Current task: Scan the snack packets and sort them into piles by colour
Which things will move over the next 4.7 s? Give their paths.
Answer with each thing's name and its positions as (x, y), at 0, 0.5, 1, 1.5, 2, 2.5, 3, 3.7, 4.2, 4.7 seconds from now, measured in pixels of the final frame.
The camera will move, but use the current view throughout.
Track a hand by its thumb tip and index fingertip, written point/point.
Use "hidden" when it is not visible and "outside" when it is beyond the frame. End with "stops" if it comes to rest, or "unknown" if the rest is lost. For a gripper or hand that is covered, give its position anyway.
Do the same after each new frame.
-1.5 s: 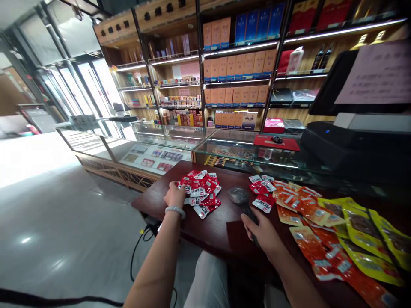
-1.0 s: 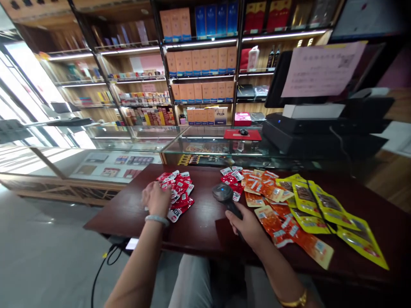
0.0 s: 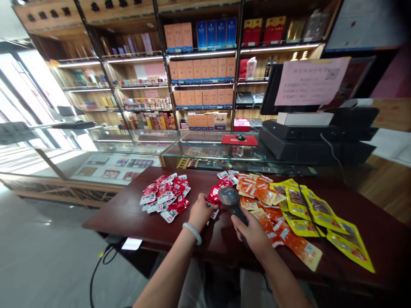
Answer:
black handheld barcode scanner: (233, 206) (211, 206) (218, 205) (244, 197) (253, 198) (228, 202) (191, 198) (228, 189) (242, 190) (237, 191)
red and white snack packet: (214, 198) (155, 191) (151, 189) hidden hidden hidden hidden hidden hidden hidden
red and white snack packet: hidden (224, 183) (224, 183) (224, 183) (227, 179) (198, 179) (165, 180) hidden hidden hidden
red and white snack packet: hidden hidden hidden hidden hidden hidden (222, 177) (222, 177) (223, 180) (206, 188)
left hand: (215, 206)/(207, 200) (160, 195)/(150, 188) (159, 190)/(148, 191) (198, 179)/(191, 177) (228, 187)/(221, 182) unknown
right hand: (232, 215)/(231, 214) (210, 217)/(212, 211) (217, 215)/(218, 209) (243, 206)/(242, 209) (252, 206)/(250, 208) (227, 213)/(227, 208) (191, 208)/(193, 202) (227, 196)/(227, 195) (241, 196)/(239, 198) unknown

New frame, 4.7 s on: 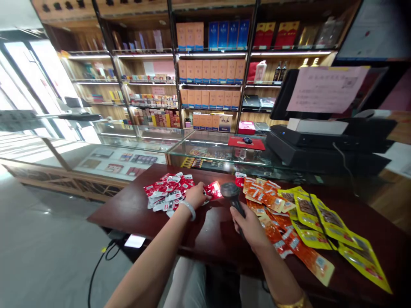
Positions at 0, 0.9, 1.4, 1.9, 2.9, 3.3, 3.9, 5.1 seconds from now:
black handheld barcode scanner: (248, 196) (239, 198) (259, 198) (260, 197) (186, 204) (174, 207) (188, 206) (285, 209)
red and white snack packet: (240, 180) (240, 180) (242, 176) (233, 179) (164, 190) (161, 190) hidden hidden
left hand: (210, 197)/(204, 188) (204, 179)/(199, 173) (245, 179)/(236, 178) (231, 178)/(227, 179) (161, 189)/(156, 192) (155, 191)/(152, 192) (148, 199)/(145, 200) (260, 195)/(258, 188)

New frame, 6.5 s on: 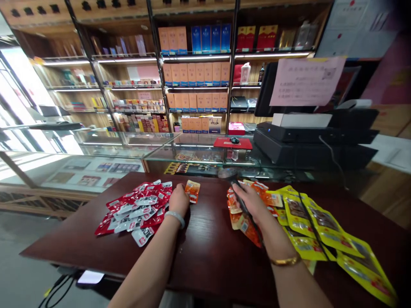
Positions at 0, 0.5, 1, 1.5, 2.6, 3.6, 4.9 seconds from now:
black handheld barcode scanner: (234, 184) (244, 183) (229, 187) (215, 196) (224, 192) (227, 191) (243, 184)
orange snack packet: (234, 202) (238, 197) (200, 185) hidden (187, 193) hidden hidden
orange snack packet: hidden hidden (226, 213) (226, 213) (226, 213) (198, 186) (182, 213)
left hand: (187, 192)/(184, 186) (239, 200)/(225, 197) (194, 182)/(193, 183) unknown
right hand: (233, 184)/(235, 193) (243, 180)/(244, 190) (231, 186)/(232, 198) (219, 197)/(222, 207) (227, 192)/(229, 203) (230, 190)/(231, 199) (246, 180)/(245, 190)

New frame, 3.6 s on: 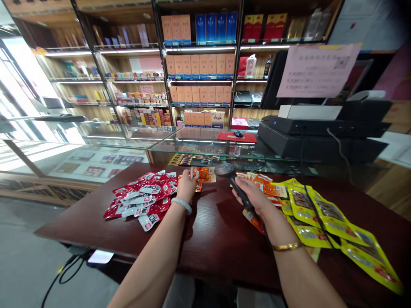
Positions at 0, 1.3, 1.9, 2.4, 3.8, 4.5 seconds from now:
black handheld barcode scanner: (232, 179) (249, 173) (235, 176) (226, 181) (245, 174) (242, 174)
orange snack packet: (203, 175) (186, 196) stops
orange snack packet: hidden (239, 179) (205, 170) (197, 175) (188, 183) (188, 183)
left hand: (197, 176)/(194, 174) (241, 183)/(231, 182) (201, 168)/(202, 172) (192, 171)/(194, 172) (244, 206)/(247, 194) (240, 200)/(240, 199)
right hand: (235, 177)/(235, 188) (252, 168)/(250, 179) (238, 174)/(237, 185) (229, 182)/(230, 193) (249, 171)/(248, 184) (246, 172)/(245, 184)

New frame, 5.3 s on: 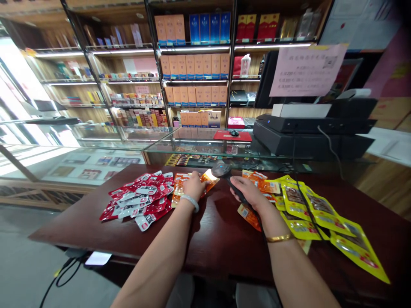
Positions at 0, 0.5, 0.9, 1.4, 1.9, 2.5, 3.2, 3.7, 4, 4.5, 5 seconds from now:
black handheld barcode scanner: (228, 178) (227, 178) (235, 173) (269, 210) (228, 221) (239, 230) (287, 244) (238, 218) (232, 224) (251, 230) (286, 237)
orange snack packet: (207, 181) (193, 177) hidden hidden hidden hidden hidden hidden hidden hidden hidden
orange snack packet: (249, 216) (249, 216) (249, 216) (247, 211) (207, 198) (182, 185) (178, 195) hidden hidden hidden hidden
orange snack packet: hidden hidden hidden hidden (253, 202) (253, 202) (244, 203) (211, 212) (176, 197) (176, 191) (176, 191)
left hand: (208, 181)/(199, 177) (191, 178)/(184, 170) (228, 185)/(219, 192) (238, 196)/(236, 202) (202, 194)/(205, 199) (197, 188)/(192, 179) (236, 205)/(234, 210) (202, 213)/(198, 221) (172, 203)/(170, 209) (218, 206)/(217, 204) (248, 202)/(248, 202)
right hand: (230, 178)/(231, 186) (229, 178)/(229, 185) (236, 171)/(238, 182) (274, 219)/(266, 214) (233, 231)/(225, 227) (248, 242)/(236, 231) (301, 259)/(284, 246) (246, 226)/(243, 240) (238, 231)/(233, 237) (261, 241)/(248, 234) (297, 251)/(282, 246)

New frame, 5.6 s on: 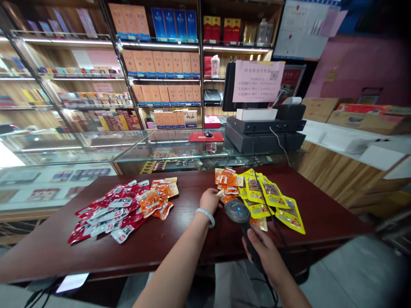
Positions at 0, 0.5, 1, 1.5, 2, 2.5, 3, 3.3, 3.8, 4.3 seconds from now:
black handheld barcode scanner: (242, 221) (212, 219) (205, 221) (254, 226) (256, 226) (211, 216) (201, 216) (220, 212) (252, 203) (228, 200)
orange snack packet: (226, 198) (198, 200) hidden hidden hidden hidden hidden hidden hidden hidden
orange snack packet: (258, 222) (258, 222) (258, 222) (262, 221) (222, 210) (187, 209) (152, 192) stops
orange snack packet: hidden hidden hidden hidden hidden hidden (227, 180) (227, 180) (229, 177) (213, 186)
left hand: (223, 195)/(220, 194) (192, 198)/(194, 196) unknown
right hand: (247, 229)/(243, 235) (217, 226)/(211, 227) (209, 227)/(205, 225) (259, 235)/(252, 235) (261, 234)/(254, 232) (215, 222)/(213, 232) (206, 221)/(203, 229) (225, 217)/(219, 218) (256, 208)/(252, 215) (232, 204)/(230, 214)

